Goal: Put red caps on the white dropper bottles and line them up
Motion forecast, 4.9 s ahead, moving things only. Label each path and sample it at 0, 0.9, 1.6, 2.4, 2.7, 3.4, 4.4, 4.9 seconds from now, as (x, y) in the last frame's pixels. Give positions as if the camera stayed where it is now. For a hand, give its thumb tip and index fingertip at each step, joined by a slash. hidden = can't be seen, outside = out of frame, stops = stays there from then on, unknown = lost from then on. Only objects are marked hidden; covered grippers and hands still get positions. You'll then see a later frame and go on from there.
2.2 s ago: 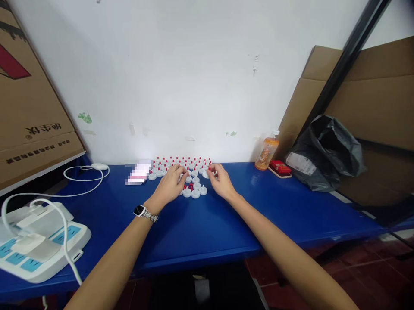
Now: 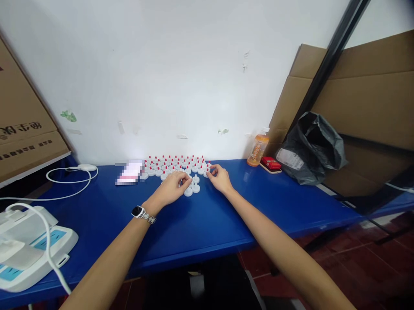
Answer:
white dropper top: (209, 173) (189, 178) (188, 178) (200, 172) (202, 171) hidden hidden hidden
left hand: (193, 180)/(190, 185) (189, 175)/(187, 181) (186, 169)/(181, 181) (177, 168)/(173, 175) (183, 177)/(183, 176) (183, 175)/(181, 181) (182, 171)/(181, 177) (188, 174)/(187, 182)
right hand: (208, 172)/(209, 169) (191, 182)/(187, 177) (189, 183)/(185, 176) (198, 171)/(198, 172) (201, 171)/(202, 171) (194, 170)/(193, 171) (188, 165)/(183, 166) (188, 168)/(183, 162)

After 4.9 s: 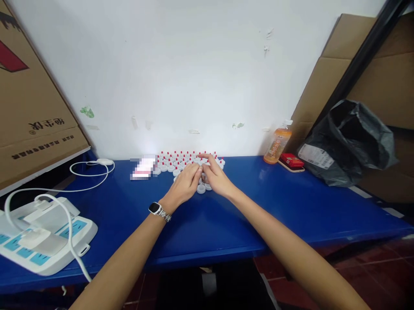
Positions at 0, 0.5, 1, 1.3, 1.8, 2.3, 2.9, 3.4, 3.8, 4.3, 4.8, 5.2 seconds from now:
white dropper top: (203, 170) (208, 167) (212, 168) (215, 176) hidden hidden hidden hidden hidden hidden hidden hidden
white dropper top: hidden hidden hidden hidden (216, 167) (212, 169) (203, 177) (204, 175) (201, 174) (202, 174) (206, 174) (206, 174)
small red cap: hidden hidden hidden hidden (214, 165) (210, 166) (201, 174) (202, 173) (199, 173) (200, 172) (204, 171) (204, 172)
left hand: (201, 170)/(201, 178) (188, 164)/(186, 173) (197, 174)/(194, 177) (199, 173)/(197, 178) (200, 175)/(198, 179) (202, 172)/(200, 174) (201, 173)/(200, 181) (202, 172)/(200, 181) (199, 166)/(196, 180) (198, 167)/(196, 180) (204, 168)/(202, 176) (203, 167)/(202, 179)
right hand: (201, 164)/(196, 157) (209, 166)/(203, 162) (213, 168)/(214, 167) (216, 175)/(214, 172) (215, 165)/(216, 163) (212, 170)/(209, 168) (205, 180)/(201, 178) (205, 178)/(201, 177) (203, 174)/(199, 176) (204, 173)/(200, 175) (205, 173)/(204, 174) (206, 175)/(203, 176)

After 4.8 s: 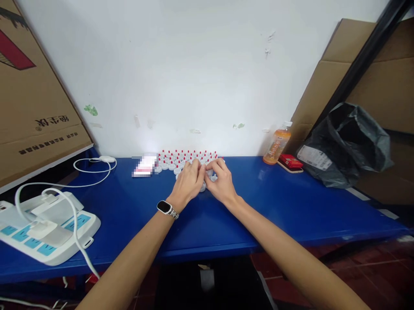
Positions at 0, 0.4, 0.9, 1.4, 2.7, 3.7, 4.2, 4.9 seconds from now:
white dropper top: (206, 172) (207, 172) (215, 165) (216, 170) hidden hidden hidden hidden
white dropper top: hidden hidden hidden hidden (202, 171) (214, 164) (217, 182) (217, 185)
small red cap: (204, 170) (205, 170) (196, 169) (198, 175) hidden hidden hidden hidden
left hand: (204, 167)/(202, 174) (203, 165)/(203, 177) (198, 167)/(197, 171) (199, 171)/(199, 175) (201, 171)/(200, 175) (196, 170)/(197, 169) (198, 171)/(199, 177) (206, 172)/(207, 177)
right hand: (206, 172)/(204, 172) (207, 173)/(203, 174) (216, 164)/(215, 163) (216, 169)/(215, 169) (204, 173)/(201, 171) (216, 165)/(214, 164) (217, 182)/(216, 181) (222, 162)/(222, 163)

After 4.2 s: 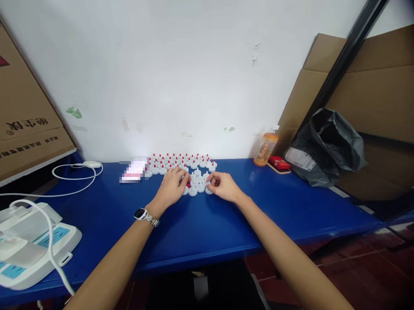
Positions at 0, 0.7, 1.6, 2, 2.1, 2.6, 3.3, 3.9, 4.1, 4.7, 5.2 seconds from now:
white dropper top: hidden (213, 167) (196, 173) (214, 166) (213, 167) (213, 177) hidden hidden hidden hidden hidden
white dropper top: hidden hidden hidden hidden hidden hidden (210, 164) (196, 175) (195, 172) (206, 171) (205, 168)
left hand: (189, 176)/(191, 182) (197, 177)/(198, 182) (191, 169)/(189, 182) (186, 174)/(184, 178) (188, 176)/(188, 177) (193, 172)/(192, 177) (192, 166)/(191, 170) (194, 174)/(193, 180) (193, 170)/(192, 179) (187, 173)/(187, 176) (195, 177)/(194, 182)
right hand: (209, 187)/(208, 185) (214, 166)/(214, 167) (199, 176)/(192, 170) (214, 166)/(214, 164) (215, 166)/(215, 164) (214, 175)/(213, 175) (209, 165)/(205, 162) (198, 176)/(193, 173) (196, 175)/(191, 173) (207, 168)/(206, 167) (206, 167)/(205, 168)

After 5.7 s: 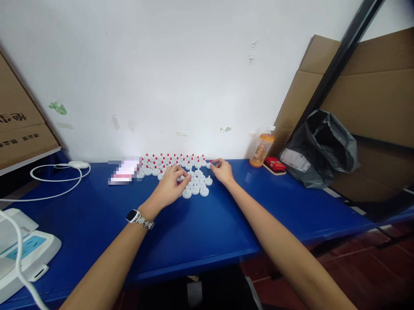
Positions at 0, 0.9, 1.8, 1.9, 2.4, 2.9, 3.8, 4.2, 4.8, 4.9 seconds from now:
white dropper top: (210, 165) (188, 173) (206, 162) (207, 162) (198, 163) hidden hidden hidden hidden hidden
white dropper top: hidden hidden hidden hidden hidden (195, 169) (191, 170) (187, 174) (196, 169) (196, 168)
small red cap: hidden hidden hidden hidden hidden (195, 166) (189, 168) (183, 172) (179, 176) (179, 176)
left hand: (191, 177)/(189, 183) (186, 172)/(183, 177) (172, 162)/(168, 177) (176, 169)/(172, 177) (180, 177)/(179, 181) (184, 176)/(181, 182) (182, 172)/(181, 175) (184, 173)/(184, 179) (179, 175)/(177, 179) (179, 174)/(178, 178)
right hand: (211, 164)/(212, 162) (190, 175)/(185, 171) (204, 163)/(199, 159) (207, 162)/(203, 159) (198, 162)/(197, 162) (195, 168)/(195, 169) (191, 170)/(189, 168) (188, 178)/(183, 171) (197, 167)/(196, 166) (195, 167)/(195, 166)

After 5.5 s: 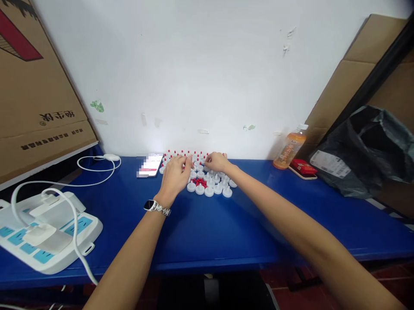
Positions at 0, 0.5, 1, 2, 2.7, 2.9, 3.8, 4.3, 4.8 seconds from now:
white dropper top: (206, 164) (203, 161) (211, 172) (207, 166) (201, 165) hidden hidden hidden hidden
white dropper top: hidden hidden hidden hidden hidden (194, 166) (208, 170) (205, 170) (212, 167)
left hand: (191, 157)/(192, 169) (192, 159)/(192, 171) (209, 172)/(205, 177) (192, 174)/(192, 177) (184, 176)/(189, 176) (183, 177)/(187, 176) (204, 169)/(203, 175) (201, 164)/(199, 177) (193, 162)/(190, 174)
right hand: (205, 163)/(206, 165) (202, 159)/(202, 160) (210, 176)/(206, 169) (209, 165)/(207, 165) (201, 164)/(200, 164) (193, 165)/(195, 165) (208, 174)/(203, 167) (207, 171)/(200, 167) (215, 168)/(207, 166)

